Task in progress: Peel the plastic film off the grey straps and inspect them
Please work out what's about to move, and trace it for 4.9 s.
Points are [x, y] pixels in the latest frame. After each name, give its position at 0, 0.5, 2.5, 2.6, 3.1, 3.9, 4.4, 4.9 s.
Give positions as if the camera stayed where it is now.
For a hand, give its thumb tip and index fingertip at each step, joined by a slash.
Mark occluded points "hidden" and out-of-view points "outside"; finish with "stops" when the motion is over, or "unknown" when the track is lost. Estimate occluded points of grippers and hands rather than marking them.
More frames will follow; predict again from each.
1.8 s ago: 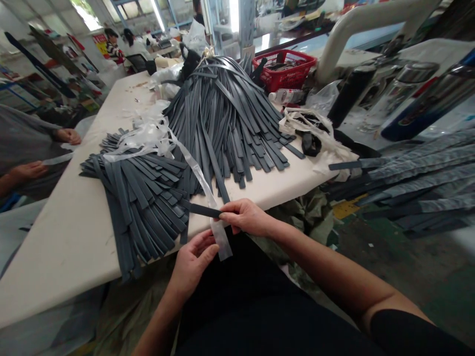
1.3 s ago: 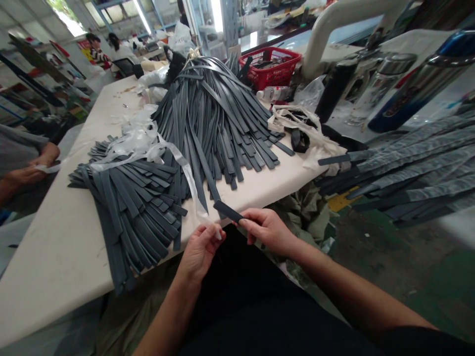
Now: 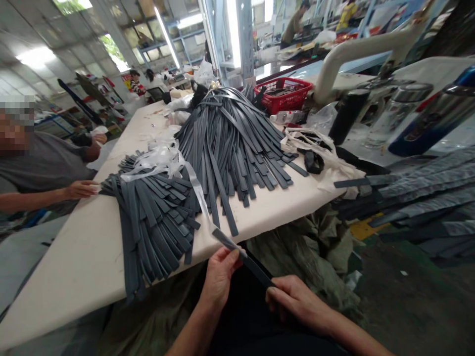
grey strap: [249, 262] [247, 260] [233, 242] [235, 243] [242, 249] [238, 284] [223, 288] [242, 298]
clear plastic sleeve: [200, 198] [205, 206] [206, 216] [210, 219] [217, 225] [232, 254] [213, 269] [244, 307]
left hand: [238, 250]/[238, 250] [251, 264]/[253, 264] [267, 270]/[267, 267] [271, 273]/[271, 269] [224, 232]/[228, 223] [240, 297]/[250, 289] [189, 241]/[200, 229] [224, 247]/[232, 237]

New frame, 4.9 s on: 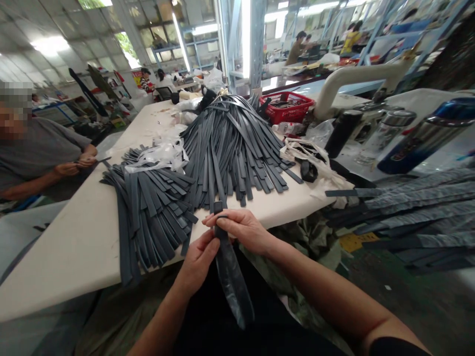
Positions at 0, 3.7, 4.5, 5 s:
grey strap: hidden [217, 165] [227, 197] [236, 222]
clear plastic sleeve: hidden hidden [171, 156] [191, 195]
left hand: [221, 238]/[228, 231] [93, 201]/[94, 201] [178, 164]/[181, 167] [209, 222]/[209, 223]
right hand: [216, 222]/[207, 229] [244, 187]/[236, 188] unknown

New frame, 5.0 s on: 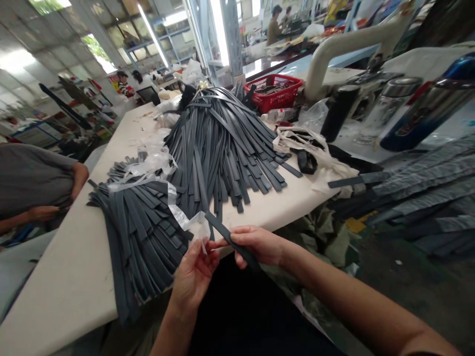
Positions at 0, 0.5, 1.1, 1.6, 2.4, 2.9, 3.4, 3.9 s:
grey strap: [232, 239] [218, 213] [250, 223] [246, 241] [257, 277] [253, 274] [247, 270] [249, 266]
clear plastic sleeve: [178, 213] [184, 210] [194, 195] [197, 198] [202, 212] [204, 226] [201, 226] [217, 236]
left hand: [203, 240]/[203, 241] [218, 235]/[229, 232] [225, 222]/[225, 226] [224, 222]/[224, 223] [233, 254]/[235, 254] [253, 271]/[257, 267] [268, 286]/[273, 282] [281, 294]/[284, 288]
right hand: [231, 235]/[223, 243] [219, 218]/[217, 222] [256, 231]/[253, 237] [253, 250]/[253, 258] [275, 293]/[278, 307] [285, 301]/[290, 314] [285, 297]/[285, 307] [295, 298]/[296, 308]

